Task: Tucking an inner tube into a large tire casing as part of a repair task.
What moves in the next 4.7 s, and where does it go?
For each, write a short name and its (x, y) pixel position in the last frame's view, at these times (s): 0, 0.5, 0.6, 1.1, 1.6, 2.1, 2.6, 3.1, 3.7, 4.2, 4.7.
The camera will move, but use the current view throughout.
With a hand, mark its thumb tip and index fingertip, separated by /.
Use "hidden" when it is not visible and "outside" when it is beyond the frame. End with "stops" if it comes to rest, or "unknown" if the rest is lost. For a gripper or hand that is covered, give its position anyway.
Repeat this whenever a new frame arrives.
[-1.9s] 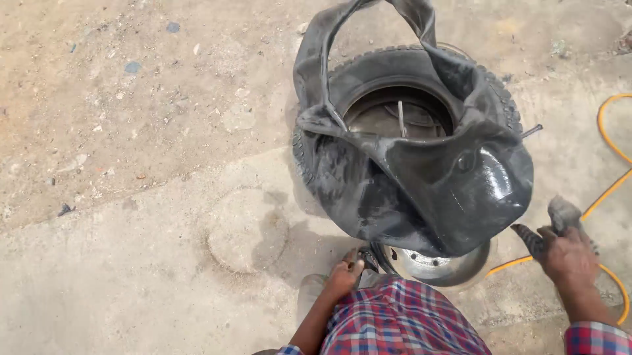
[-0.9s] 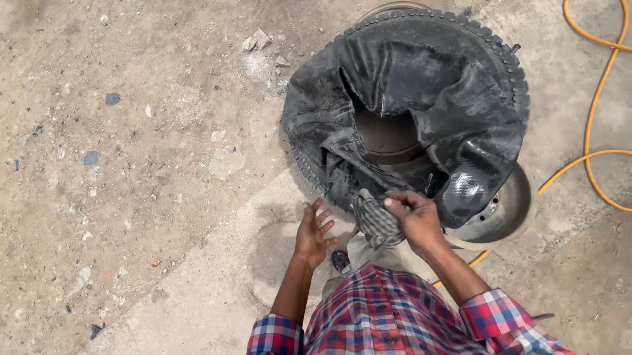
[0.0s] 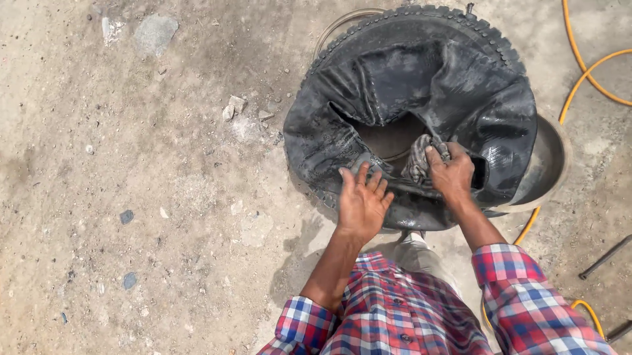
black rubber inner tube: (415, 108) (415, 108) (415, 108) (415, 108) (423, 106) (419, 111) (418, 79) (413, 101) (420, 110) (446, 120) (426, 144)
grey striped rag: (425, 160) (520, 299) (523, 280) (547, 87) (499, 106) (464, 120) (483, 154) (480, 142) (495, 145) (511, 180) (483, 184)
left hand: (334, 170)/(363, 163) (260, 234)/(252, 240) (265, 222)/(261, 229) (337, 153)/(328, 153) (319, 114)/(306, 113) (334, 111)/(332, 108) (336, 5)/outside (379, 63)/(365, 59) (408, 22)/(399, 31) (425, 0)/(426, 10) (352, 112)/(339, 96)
right hand: (428, 152)/(437, 149) (544, 287)/(556, 301) (547, 275)/(554, 287) (560, 99)/(575, 98) (483, 149)/(500, 147) (448, 135)/(447, 120) (472, 152)/(496, 144) (471, 140)/(486, 140) (497, 128)/(508, 136) (525, 164)/(518, 172) (490, 184)/(492, 184)

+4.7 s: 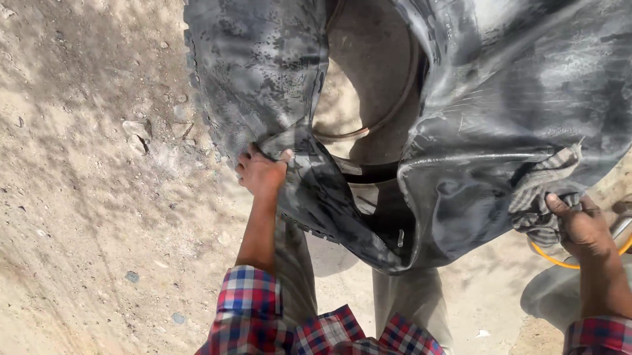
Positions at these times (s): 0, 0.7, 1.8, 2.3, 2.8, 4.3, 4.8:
black rubber inner tube: (425, 123) (418, 136) (401, 149) (380, 125) (387, 197) (378, 123) (377, 123)
grey striped rag: (541, 197) (513, 209) (541, 238) outside hidden hidden hidden
left hand: (288, 156)/(254, 138) (276, 134)/(249, 111) (318, 215)/(304, 192) (305, 238)/(301, 236) (319, 223)/(318, 225) (324, 160)/(298, 149) (370, 173)/(377, 167)
right hand: (556, 199)/(557, 193) (525, 207)/(533, 206) (554, 236)/(563, 237) outside (375, 194)/(361, 164) (389, 86)/(392, 89) (371, 92)/(372, 90)

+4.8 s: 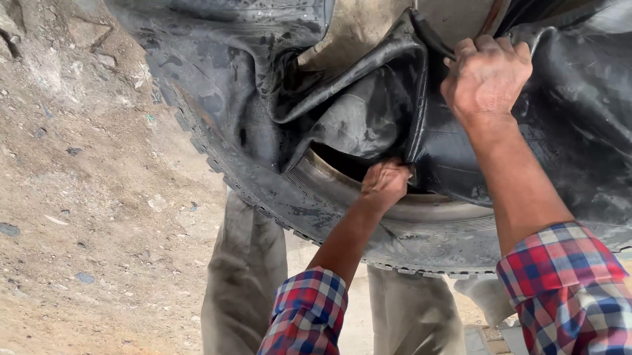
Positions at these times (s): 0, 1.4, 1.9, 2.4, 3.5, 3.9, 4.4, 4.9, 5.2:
black rubber inner tube: (405, 99) (398, 143) (409, 158) (402, 151) (374, 150) (385, 148) (385, 148) (381, 155) (388, 162)
left hand: (400, 180)/(407, 172) (383, 168)/(385, 121) (388, 189)/(384, 163) (380, 177)/(378, 158) (444, 147)/(442, 135) (447, 153)/(447, 141) (474, 142)/(452, 123) (463, 185)/(449, 169) (469, 199)/(459, 185)
right hand: (461, 71)/(465, 69) (511, 231)/(496, 197) (511, 165)/(492, 152) (488, 170)/(486, 163) (528, 143)/(527, 136) (521, 158)/(519, 146) unknown

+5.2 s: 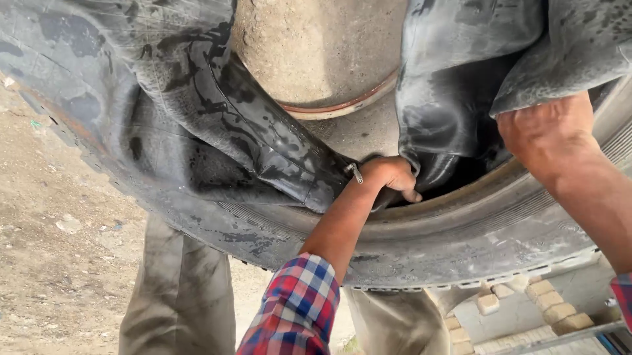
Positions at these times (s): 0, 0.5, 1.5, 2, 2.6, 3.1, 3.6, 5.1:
black rubber inner tube: (336, 168) (317, 160) (284, 101) (281, 99) (262, 97) (260, 107) (268, 105) (244, 75)
left hand: (418, 209)/(407, 192) (414, 190)/(405, 183) (247, 140)/(236, 131) (269, 168)/(268, 137) (289, 188)/(322, 121) (303, 190)/(316, 129) (315, 191)/(335, 130) (163, 143)/(132, 136)
right hand: (522, 115)/(534, 103) (408, 178)/(421, 160) (300, 104)/(302, 98) (304, 105)/(309, 100) (338, 201)/(340, 173) (353, 212)/(353, 146) (350, 197)/(360, 146) (263, 101)/(263, 67)

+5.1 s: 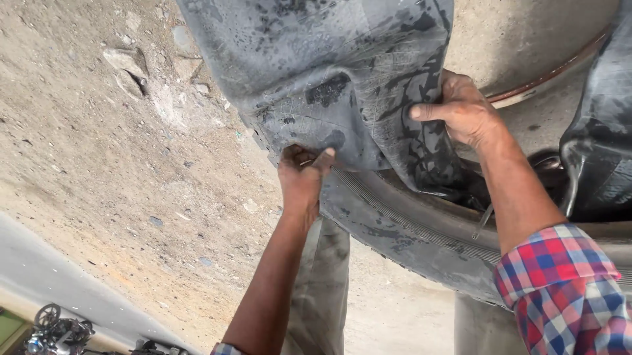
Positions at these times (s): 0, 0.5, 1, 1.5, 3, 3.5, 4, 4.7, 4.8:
black rubber inner tube: (395, 89) (431, 71) (422, 61) (421, 56) (517, 28) (520, 41) (525, 37) (496, 38) (487, 48)
left hand: (325, 151)/(304, 145) (372, 99)/(368, 91) (381, 146)/(379, 136) (291, 107)/(283, 90) unknown
right hand: (412, 112)/(413, 77) (433, 98)/(443, 93) (428, 122)/(431, 111) (451, 97)/(452, 75) (429, 100)/(438, 85) (430, 85)/(436, 72) (420, 94)/(432, 63) (416, 96)/(413, 87) (410, 104)/(407, 97)

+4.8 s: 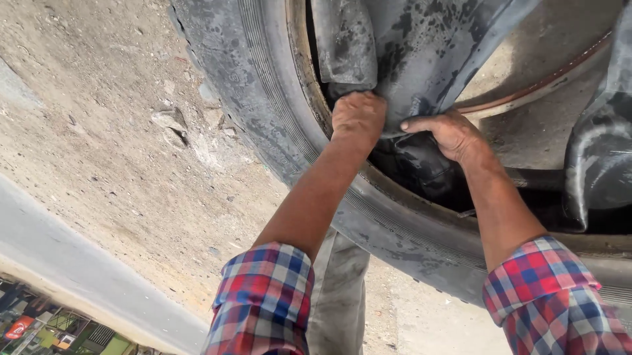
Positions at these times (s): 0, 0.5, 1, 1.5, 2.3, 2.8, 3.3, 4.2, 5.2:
black rubber inner tube: (425, 84) (418, 81) (361, 95) hidden hidden hidden hidden hidden outside
left hand: (367, 123)/(369, 112) (385, 204)/(367, 161) (304, 339)/(272, 317) outside/(193, 350) outside outside outside unknown
right hand: (407, 127)/(407, 118) (386, 146)/(384, 141) (387, 203)/(409, 182) outside outside outside outside (70, 328)/(132, 303) (300, 9)/(314, 14)

